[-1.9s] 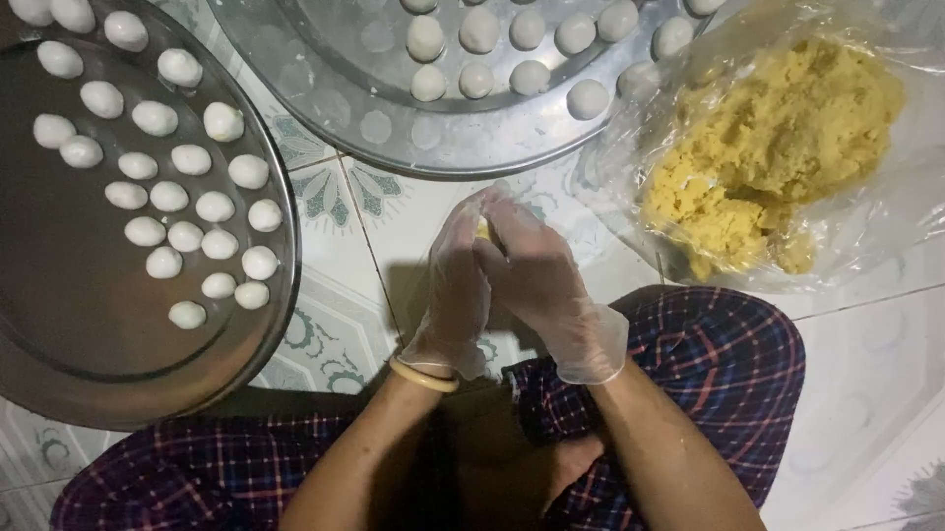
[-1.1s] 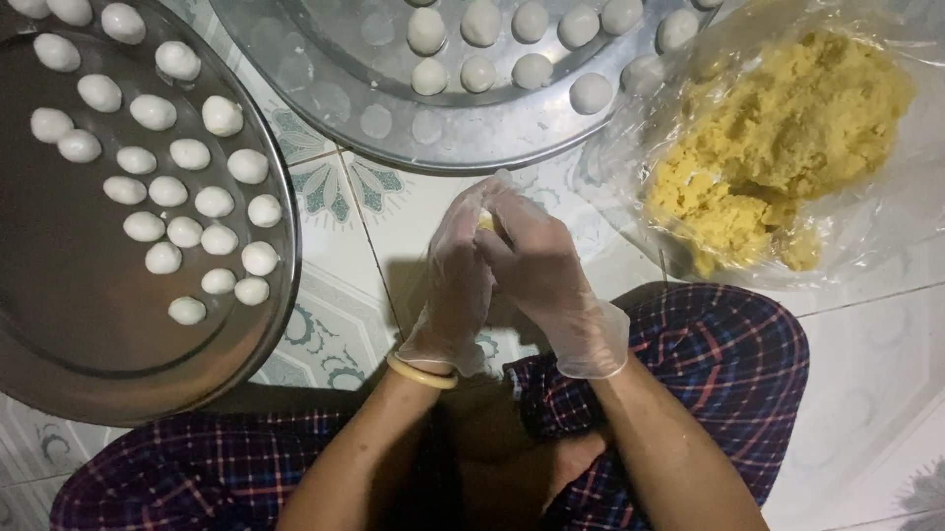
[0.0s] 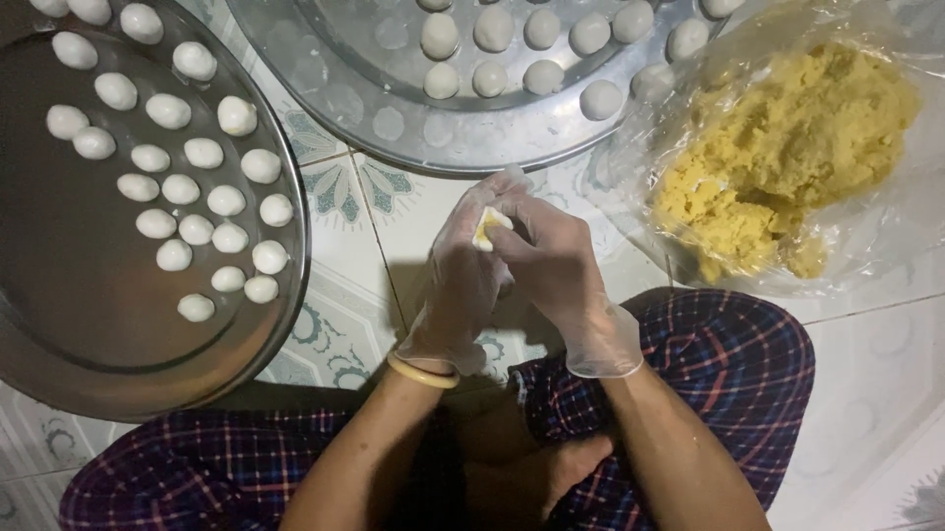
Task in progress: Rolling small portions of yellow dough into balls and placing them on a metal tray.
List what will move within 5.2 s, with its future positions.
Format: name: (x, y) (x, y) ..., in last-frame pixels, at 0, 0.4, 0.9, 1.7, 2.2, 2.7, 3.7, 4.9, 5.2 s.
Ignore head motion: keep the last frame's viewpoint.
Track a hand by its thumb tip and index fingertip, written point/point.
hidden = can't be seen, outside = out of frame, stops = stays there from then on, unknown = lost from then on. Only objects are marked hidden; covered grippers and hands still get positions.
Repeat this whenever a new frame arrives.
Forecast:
left hand: (516, 228)/(510, 175) (515, 238)/(511, 177) (520, 213)/(510, 181) (519, 214)/(516, 186) (510, 207)/(519, 183) (497, 224)/(517, 185) (503, 255)/(516, 176) (510, 214)/(517, 188) (530, 222)/(520, 189)
right hand: (495, 219)/(493, 221) (495, 216)/(497, 229) (495, 220)/(501, 235) (478, 226)/(505, 246) (475, 230)/(504, 242) (482, 230)/(504, 243) (482, 232)/(505, 244) (492, 226)/(510, 245) (484, 224)/(506, 244)

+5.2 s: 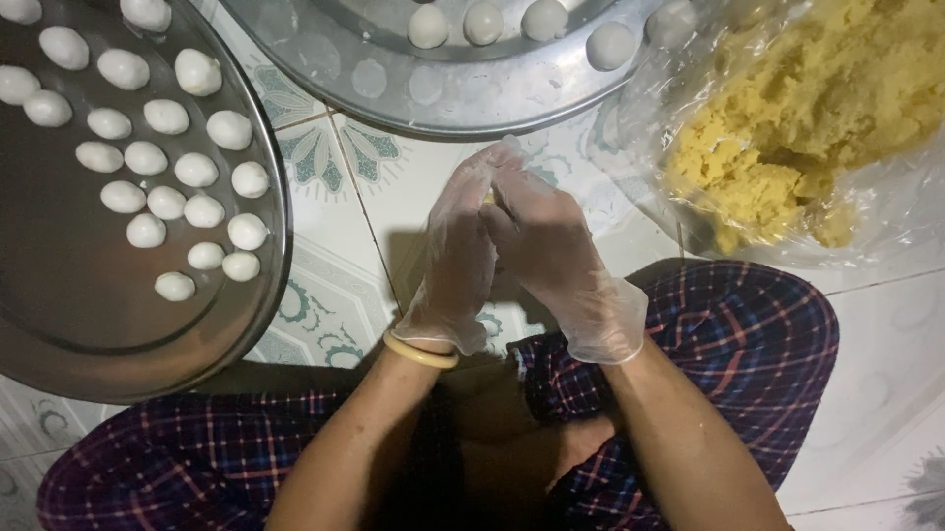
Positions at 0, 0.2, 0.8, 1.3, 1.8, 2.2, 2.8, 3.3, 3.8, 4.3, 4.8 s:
left hand: (529, 192)/(517, 154) (528, 192)/(511, 154) (499, 174)/(517, 142) (506, 177)/(518, 143) (532, 193)/(514, 151) (492, 174)/(513, 152) (506, 181)/(515, 153) (515, 169)/(509, 148) (518, 196)/(491, 119) (524, 198)/(499, 125) (507, 200)/(517, 150)
right hand: (477, 195)/(502, 216) (479, 198)/(501, 217) (489, 196)/(509, 225) (491, 191)/(503, 217) (495, 193)/(510, 218) (496, 194)/(509, 223) (502, 193)/(513, 216) (494, 191)/(507, 207) (499, 192)/(494, 190) (511, 201)/(496, 155) (507, 189)/(491, 193)

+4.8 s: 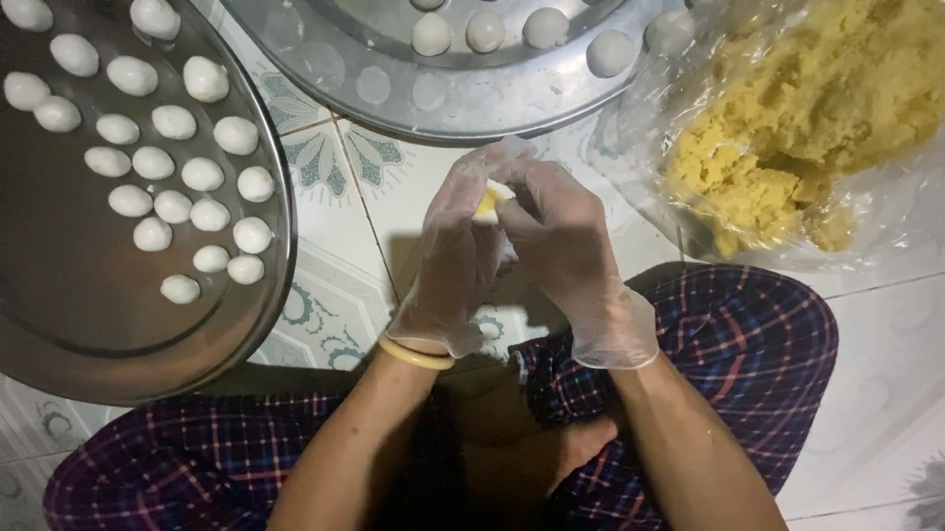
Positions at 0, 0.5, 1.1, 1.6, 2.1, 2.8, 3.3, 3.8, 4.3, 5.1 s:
left hand: (509, 203)/(519, 153) (475, 186)/(513, 158) (519, 184)/(516, 167) (513, 195)/(515, 157) (493, 179)/(521, 162) (477, 166)/(505, 150) (485, 173)/(515, 160) (506, 210)/(513, 164) (505, 175)/(525, 160) (516, 208)/(519, 160)
right hand: (509, 192)/(494, 195) (501, 210)/(494, 189) (494, 191)/(496, 206) (492, 187)/(495, 200) (485, 185)/(486, 184) (482, 192)/(490, 202) (490, 197)/(502, 213) stops

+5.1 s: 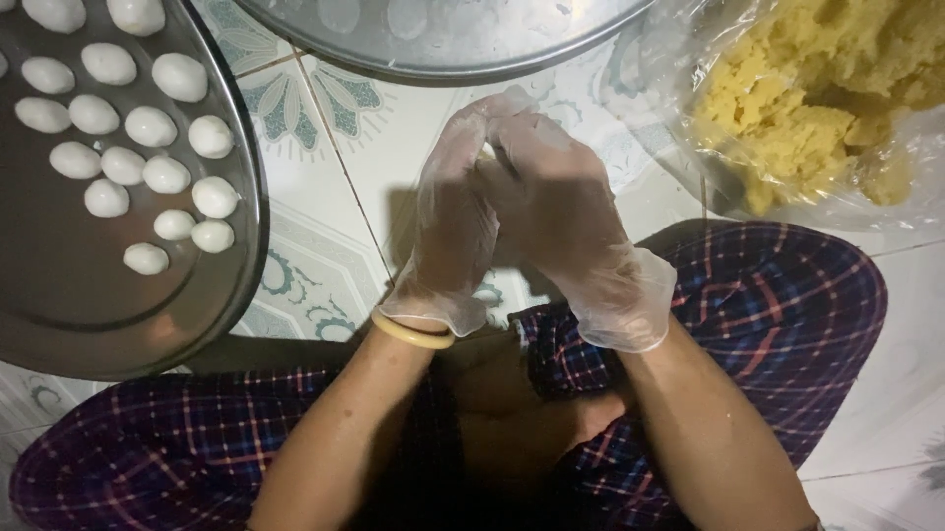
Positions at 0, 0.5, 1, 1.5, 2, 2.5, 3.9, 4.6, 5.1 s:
left hand: (516, 163)/(519, 103) (502, 157)/(513, 101) (505, 167)/(512, 103) (501, 161)/(505, 109) (508, 161)/(512, 105) (486, 157)/(504, 100) (537, 158)/(521, 108) (533, 166)/(514, 108) (488, 162)/(501, 111)
right hand: (484, 149)/(500, 171) (475, 153)/(488, 164) (490, 163)/(500, 165) (486, 159)/(494, 145) (493, 160)/(491, 120) (493, 160)/(497, 147) (495, 167)/(496, 133) (497, 160)/(503, 142) (484, 185)/(501, 165)

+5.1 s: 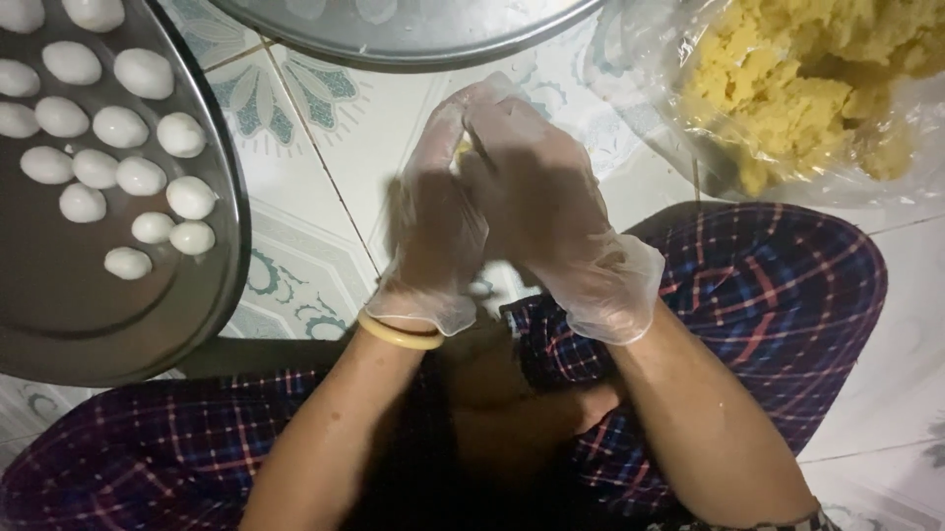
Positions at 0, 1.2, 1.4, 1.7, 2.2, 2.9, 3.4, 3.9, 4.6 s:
white dough ball with yellow filling: (464, 148) (467, 126) (459, 134) (463, 126) (459, 124) (455, 108) (469, 79) (461, 77) (610, 55)
left hand: (465, 152)/(476, 98) (495, 129)/(464, 68) (485, 122)/(492, 96) (455, 104)/(482, 90) (503, 113)/(468, 83) (467, 96)/(478, 106) (458, 57)/outside (460, 71)/(455, 3) (357, 36)/outside
right hand: (465, 176)/(482, 155) (477, 126)/(470, 125) (466, 139)/(442, 84) (445, 137)/(450, 112) (463, 149)/(472, 114) (467, 114)/(467, 118) (496, 85)/(486, 55) (487, 91)/(482, 66) outside

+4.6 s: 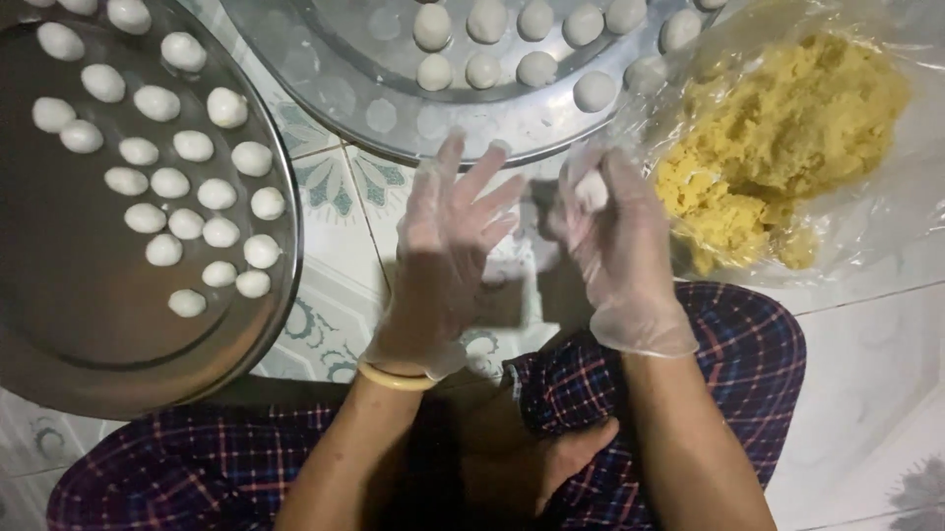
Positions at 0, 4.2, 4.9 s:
white dough ball with yellow filling: (592, 190) hidden (17, 228)
left hand: (432, 172)/(462, 128) (453, 310)/(447, 179) (68, 236)/(49, 197)
right hand: (612, 147)/(584, 157) (473, 263)/(448, 302) (523, 201)/(503, 178)

